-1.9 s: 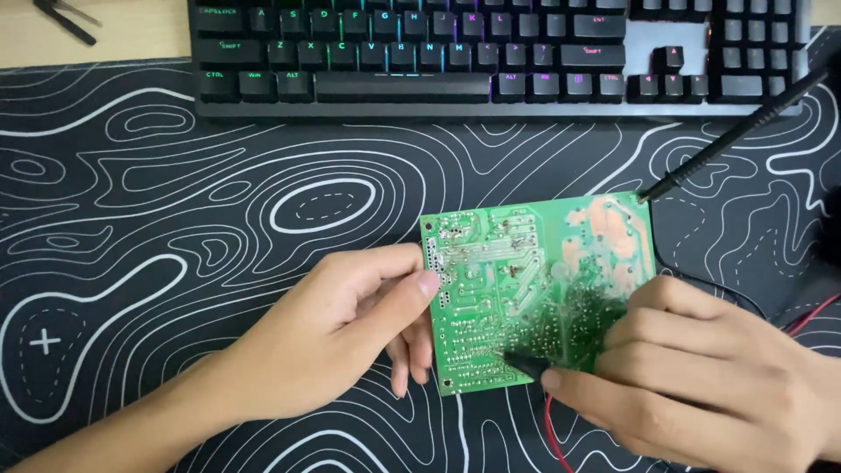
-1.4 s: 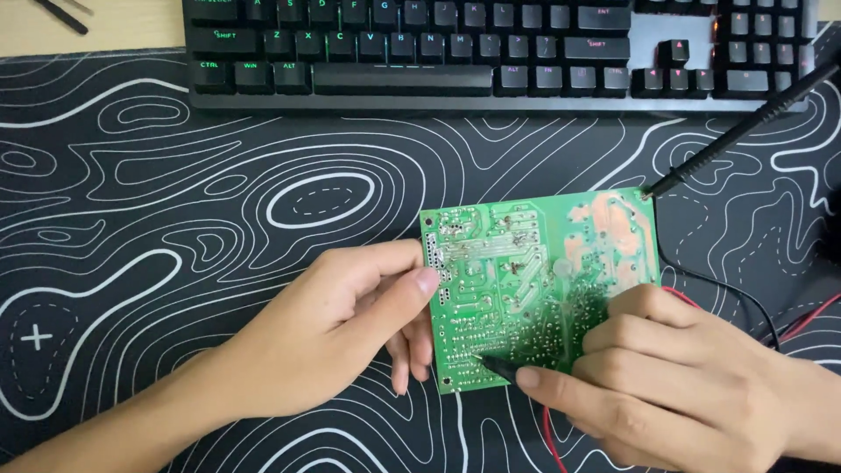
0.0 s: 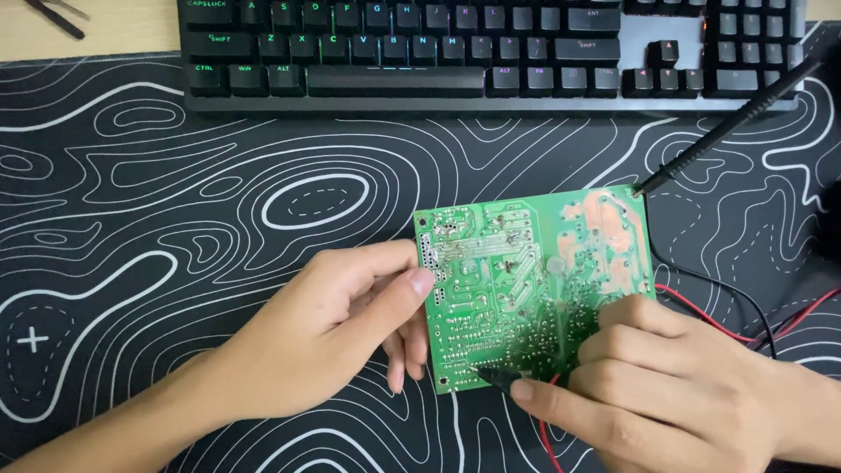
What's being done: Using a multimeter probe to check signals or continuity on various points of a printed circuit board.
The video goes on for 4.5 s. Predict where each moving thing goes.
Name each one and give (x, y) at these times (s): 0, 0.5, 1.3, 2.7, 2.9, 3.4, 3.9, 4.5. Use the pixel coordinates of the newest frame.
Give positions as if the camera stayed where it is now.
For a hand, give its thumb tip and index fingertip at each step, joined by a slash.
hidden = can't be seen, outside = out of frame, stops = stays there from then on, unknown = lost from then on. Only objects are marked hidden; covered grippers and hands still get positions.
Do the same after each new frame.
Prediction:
red multimeter probe with black tip: (505, 378) (501, 378) (496, 382) (486, 381) (483, 382) (479, 379) (601, 388) (612, 352)
left hand: (432, 279)/(411, 334) (432, 278)/(414, 332) (435, 281)/(414, 331) (433, 278)/(421, 330) (435, 278)/(421, 330) (435, 278)/(432, 330) (435, 279)/(422, 330) (435, 279)/(418, 328)
right hand: (575, 412)/(524, 385) (573, 415)/(520, 385) (564, 421)/(508, 389) (549, 425)/(500, 389) (552, 428)/(496, 390) (550, 429)/(496, 387) (581, 389)/(559, 368) (606, 364)/(571, 342)

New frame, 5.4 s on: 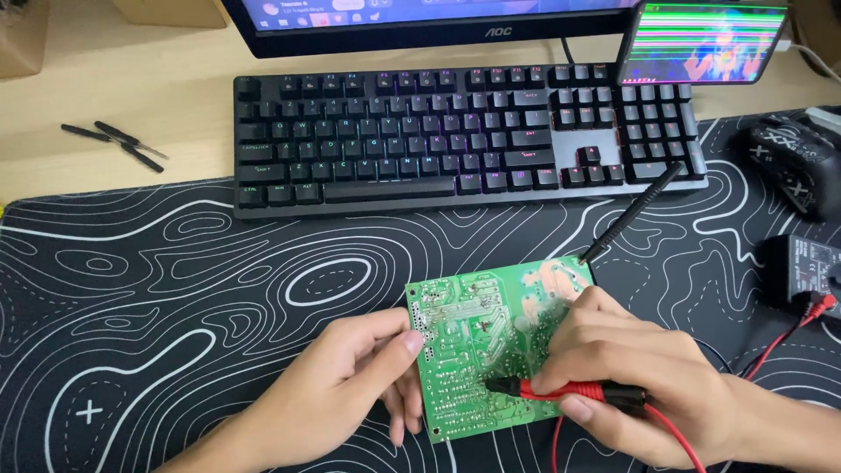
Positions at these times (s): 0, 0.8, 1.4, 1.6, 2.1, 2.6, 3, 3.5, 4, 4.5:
right hand: (566, 398)/(536, 389) (567, 394)/(536, 387) (586, 401)/(538, 391) (586, 399)/(537, 391) (595, 379)/(543, 378) (589, 379)/(541, 378) (589, 376)/(543, 374) (592, 375)/(543, 375) (588, 382)/(543, 378) (590, 381)/(544, 381)

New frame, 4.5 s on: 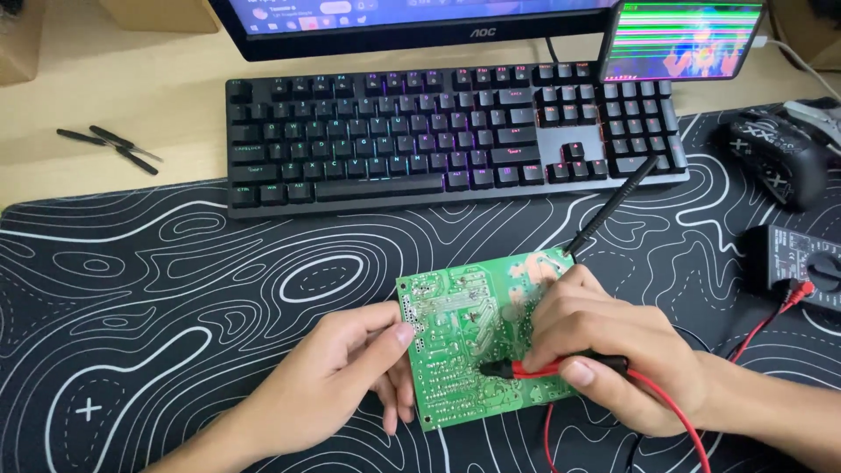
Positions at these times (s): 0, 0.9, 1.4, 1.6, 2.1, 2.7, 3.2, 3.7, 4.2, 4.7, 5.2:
red multimeter probe with black tip: (552, 368) (551, 370) (551, 369) (551, 369) (552, 370) (552, 371) (545, 371) (546, 372) (537, 354) (531, 352) (529, 353)
right hand: (571, 366)/(530, 369) (568, 370)/(529, 372) (570, 368)/(531, 371) (570, 368)/(530, 371) (570, 367)/(531, 370) (569, 369)/(529, 372) (540, 371)/(523, 376) (532, 386)/(521, 386) (526, 366)/(507, 360) stops

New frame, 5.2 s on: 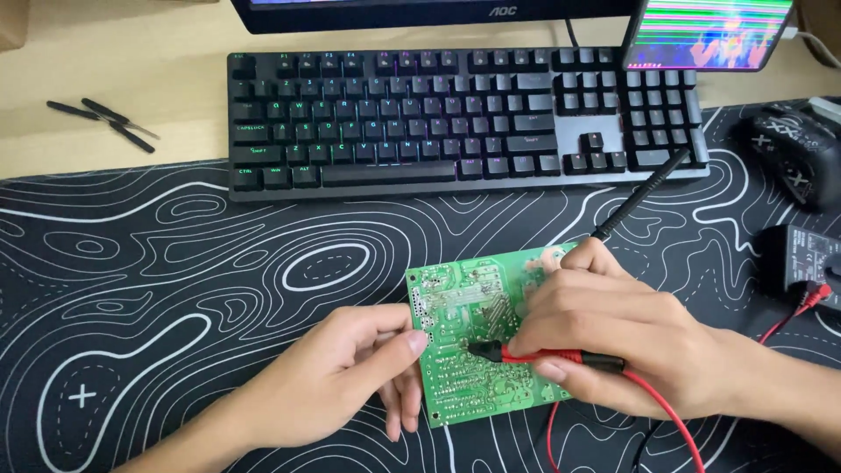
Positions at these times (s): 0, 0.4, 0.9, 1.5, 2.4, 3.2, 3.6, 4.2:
red multimeter probe with black tip: (545, 355) (549, 354) (542, 353) (539, 348) (537, 351) (506, 346) (446, 335) (473, 332)
left hand: (426, 341)/(406, 381) (427, 340)/(404, 381) (427, 339)/(404, 379) (426, 338)/(406, 381) (426, 338)/(407, 381) (426, 332)/(404, 381) (426, 334)/(428, 378) (427, 333)/(428, 374)
right hand: (541, 366)/(517, 355) (542, 365)/(518, 355) (537, 365)/(513, 352) (537, 357)/(509, 344) (533, 360)/(511, 346) (494, 356)/(475, 343) (421, 356)/(428, 341) (446, 348)/(450, 331)

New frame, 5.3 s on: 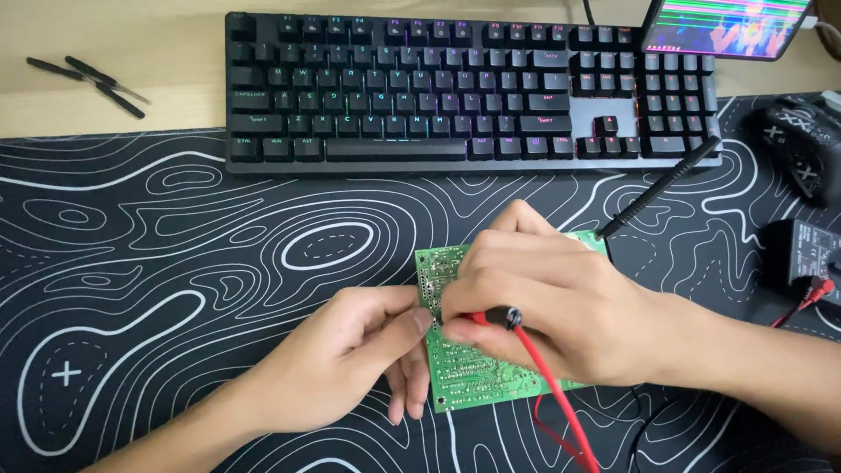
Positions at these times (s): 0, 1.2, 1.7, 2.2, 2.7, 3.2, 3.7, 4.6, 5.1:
red multimeter probe with black tip: (484, 318) (492, 333) (494, 329) (496, 325) (495, 320) (498, 325) (498, 310) (499, 307) (503, 317)
left hand: (432, 314)/(431, 357) (431, 313)/(419, 347) (431, 311)/(418, 342) (431, 313)/(407, 346) (433, 311)/(406, 348) (435, 312)/(405, 349) (434, 316)/(408, 346) stops
right hand: (454, 333)/(452, 322) (459, 348)/(457, 330) (458, 344)/(458, 328) (462, 338)/(463, 326) (461, 332)/(466, 324) (461, 338)/(468, 329) (467, 322)/(467, 312) (466, 317)/(467, 311) (469, 325)/(470, 318)

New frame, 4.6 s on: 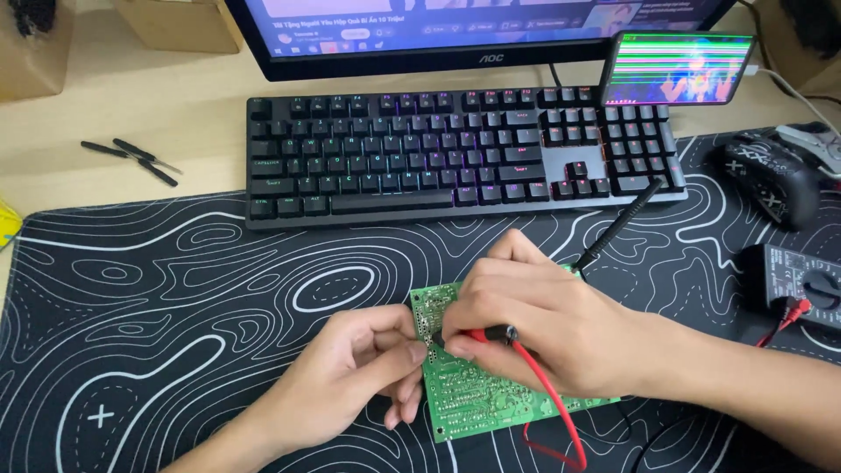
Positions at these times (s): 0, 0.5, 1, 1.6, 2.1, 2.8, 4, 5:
red multimeter probe with black tip: (478, 335) (482, 344) (482, 337) (477, 333) (478, 328) (461, 347) (456, 313) (453, 321)
right hand: (450, 345)/(452, 340) (453, 352)/(454, 346) (454, 344)/(456, 342) (451, 344)/(450, 340) (454, 338)/(452, 335) (430, 364)/(439, 350) (453, 343)/(452, 314) (484, 322)/(477, 306)

